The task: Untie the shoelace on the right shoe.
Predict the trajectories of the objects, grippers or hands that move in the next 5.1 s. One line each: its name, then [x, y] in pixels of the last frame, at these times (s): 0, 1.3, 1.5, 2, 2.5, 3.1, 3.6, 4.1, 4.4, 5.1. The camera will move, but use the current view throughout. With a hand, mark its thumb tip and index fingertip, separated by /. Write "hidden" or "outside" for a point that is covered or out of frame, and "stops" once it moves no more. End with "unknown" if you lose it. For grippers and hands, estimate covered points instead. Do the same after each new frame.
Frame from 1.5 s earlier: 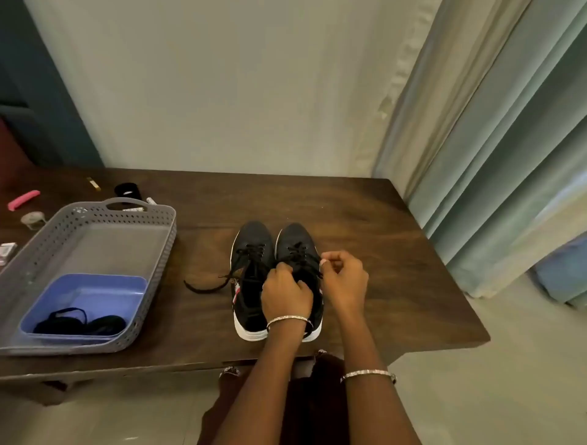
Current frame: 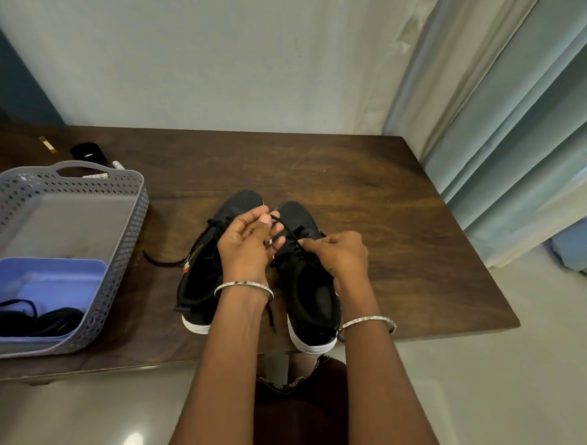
black shoelace: [288, 233] [350, 235] [345, 251] [306, 238] [313, 238] [319, 237] [296, 234] [302, 236] stops
left hand: [269, 217]/[268, 210] [303, 250]/[298, 245] [304, 249]/[298, 245] [309, 251]/[299, 244] [307, 241]/[309, 241] [293, 230]/[301, 231] [271, 226]/[242, 215] [308, 252]/[300, 242] [302, 248]/[299, 242] [297, 248]/[302, 243]
right hand: [295, 239]/[308, 251] [431, 199]/[434, 207] [405, 220]/[412, 220] [314, 245]/[312, 242] [327, 225]/[320, 246] [350, 208]/[352, 196] [311, 243]/[307, 240] [311, 242]/[307, 239] [309, 243]/[308, 243] [308, 236]/[306, 244]

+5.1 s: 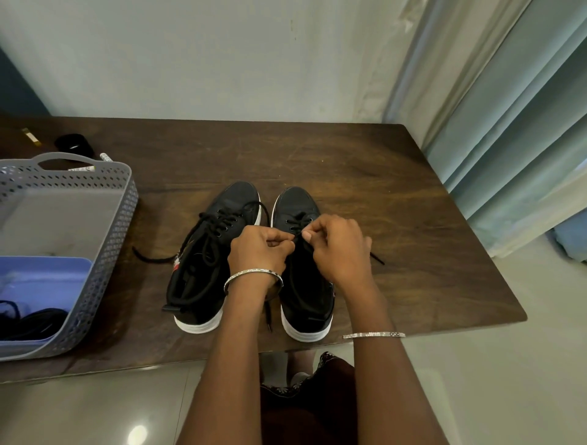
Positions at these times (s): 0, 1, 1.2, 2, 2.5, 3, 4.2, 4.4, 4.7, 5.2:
black shoelace: [300, 229] [363, 233] [368, 239] [309, 233] [282, 221] [277, 236] [298, 230] [296, 230] [299, 226] [302, 233]
left hand: [293, 242]/[299, 237] [286, 242]/[292, 240] [289, 240]/[300, 228] [299, 237]/[303, 232] [247, 193]/[238, 173] [234, 201]/[227, 169] [288, 240]/[288, 244] [286, 241]/[287, 245] [287, 242]/[288, 246] [300, 241]/[312, 224]
right hand: [305, 230]/[303, 238] [464, 193]/[459, 223] [444, 215]/[443, 227] [317, 244]/[317, 248] [325, 246]/[324, 255] [318, 236]/[314, 244] [296, 237]/[299, 231] [298, 236]/[299, 237] [302, 232]/[306, 251] [306, 262]/[316, 251]

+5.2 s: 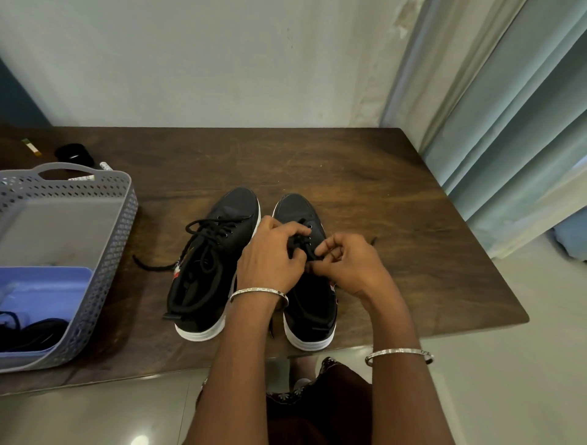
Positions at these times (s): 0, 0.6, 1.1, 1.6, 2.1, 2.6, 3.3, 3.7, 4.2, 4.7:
black shoelace: [302, 239] [296, 236] [299, 238] [293, 232] [297, 233] [302, 237] [303, 235] [303, 234] [303, 237] [283, 235]
left hand: [301, 247]/[312, 230] [277, 240]/[283, 234] [306, 240]/[305, 233] [275, 226]/[286, 210] [279, 213]/[286, 227] [308, 240]/[309, 235] [305, 238]/[305, 241] [292, 223]/[294, 225] [302, 242]/[310, 237] [240, 223]/[249, 218]

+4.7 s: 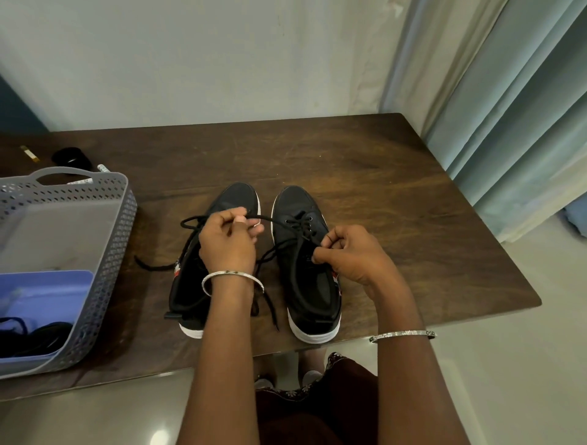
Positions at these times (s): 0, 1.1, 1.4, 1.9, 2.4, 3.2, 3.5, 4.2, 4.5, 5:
black shoelace: [283, 228] [301, 226] [297, 228] [297, 228] [311, 230] [307, 231] [295, 230] [301, 227] [298, 230] [310, 229]
left hand: [238, 218]/[247, 212] [295, 246]/[292, 257] [293, 246]/[288, 253] [291, 246]/[288, 254] [290, 247]/[285, 253] [289, 248]/[285, 254] [288, 246]/[285, 252] [296, 244]/[290, 241] [292, 233]/[290, 234] [289, 237]/[290, 242]
right hand: [313, 258]/[319, 253] [317, 227]/[316, 206] [298, 236]/[301, 233] [305, 237]/[303, 221] [339, 228]/[345, 224] [330, 224]/[338, 215] [295, 245]/[299, 241] [315, 230]/[315, 219] [307, 230]/[300, 225] [329, 221]/[330, 213]

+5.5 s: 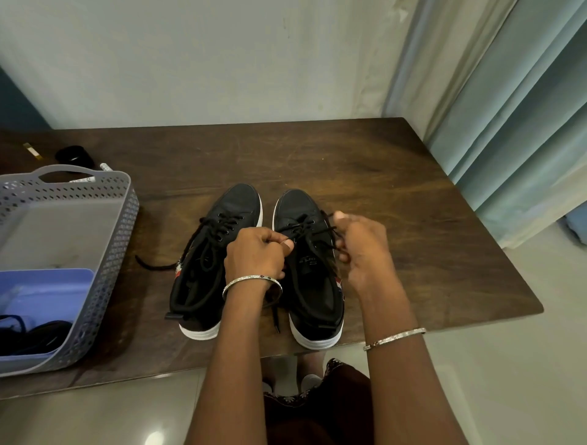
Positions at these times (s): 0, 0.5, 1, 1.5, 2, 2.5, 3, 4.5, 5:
black sneaker with white sole: [308, 268] [309, 267] [308, 268] [309, 269] [308, 268] [307, 269] [308, 268] [322, 268] [319, 268]
black shoelace: [314, 232] [300, 230] [309, 228] [300, 228] [301, 229] [316, 232] [298, 229] [318, 226] [316, 231]
left hand: [292, 239]/[291, 243] [292, 239]/[290, 243] [290, 243]/[290, 244] [289, 242]/[289, 244] [290, 241]/[289, 243] [289, 242]/[290, 243] [290, 241]/[289, 243] [299, 220]/[314, 218] [309, 220]/[308, 233]
right hand: [335, 217]/[332, 222] [296, 237]/[298, 232] [327, 220]/[335, 210] [304, 226]/[305, 229] [308, 236]/[305, 224] [344, 231]/[344, 230] [297, 239]/[302, 239] [344, 240]/[337, 250] [342, 242]/[334, 251]

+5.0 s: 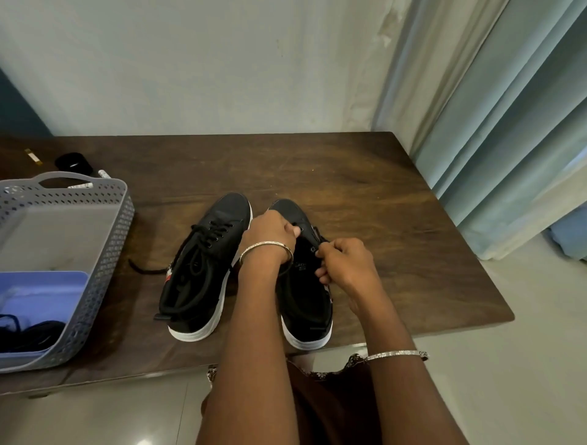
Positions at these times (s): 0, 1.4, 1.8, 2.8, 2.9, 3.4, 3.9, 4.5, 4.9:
black shoelace: [301, 239] [293, 232] [295, 234] [290, 234] [291, 234] [267, 235] [293, 236] [281, 236] [295, 234]
left hand: [294, 229]/[293, 240] [283, 220]/[289, 211] [297, 240]/[295, 236] [290, 238]/[296, 228] [288, 241]/[292, 237] [220, 220]/[233, 222] [297, 256]/[282, 245] [273, 252]/[279, 239] [273, 255]/[279, 239]
right hand: [324, 250]/[316, 258] [313, 254]/[313, 258] [314, 255]/[314, 258] [315, 252]/[310, 256] [313, 253]/[309, 256] [315, 252]/[311, 255] [298, 221]/[296, 221] [285, 241]/[286, 234] [309, 238]/[312, 231]

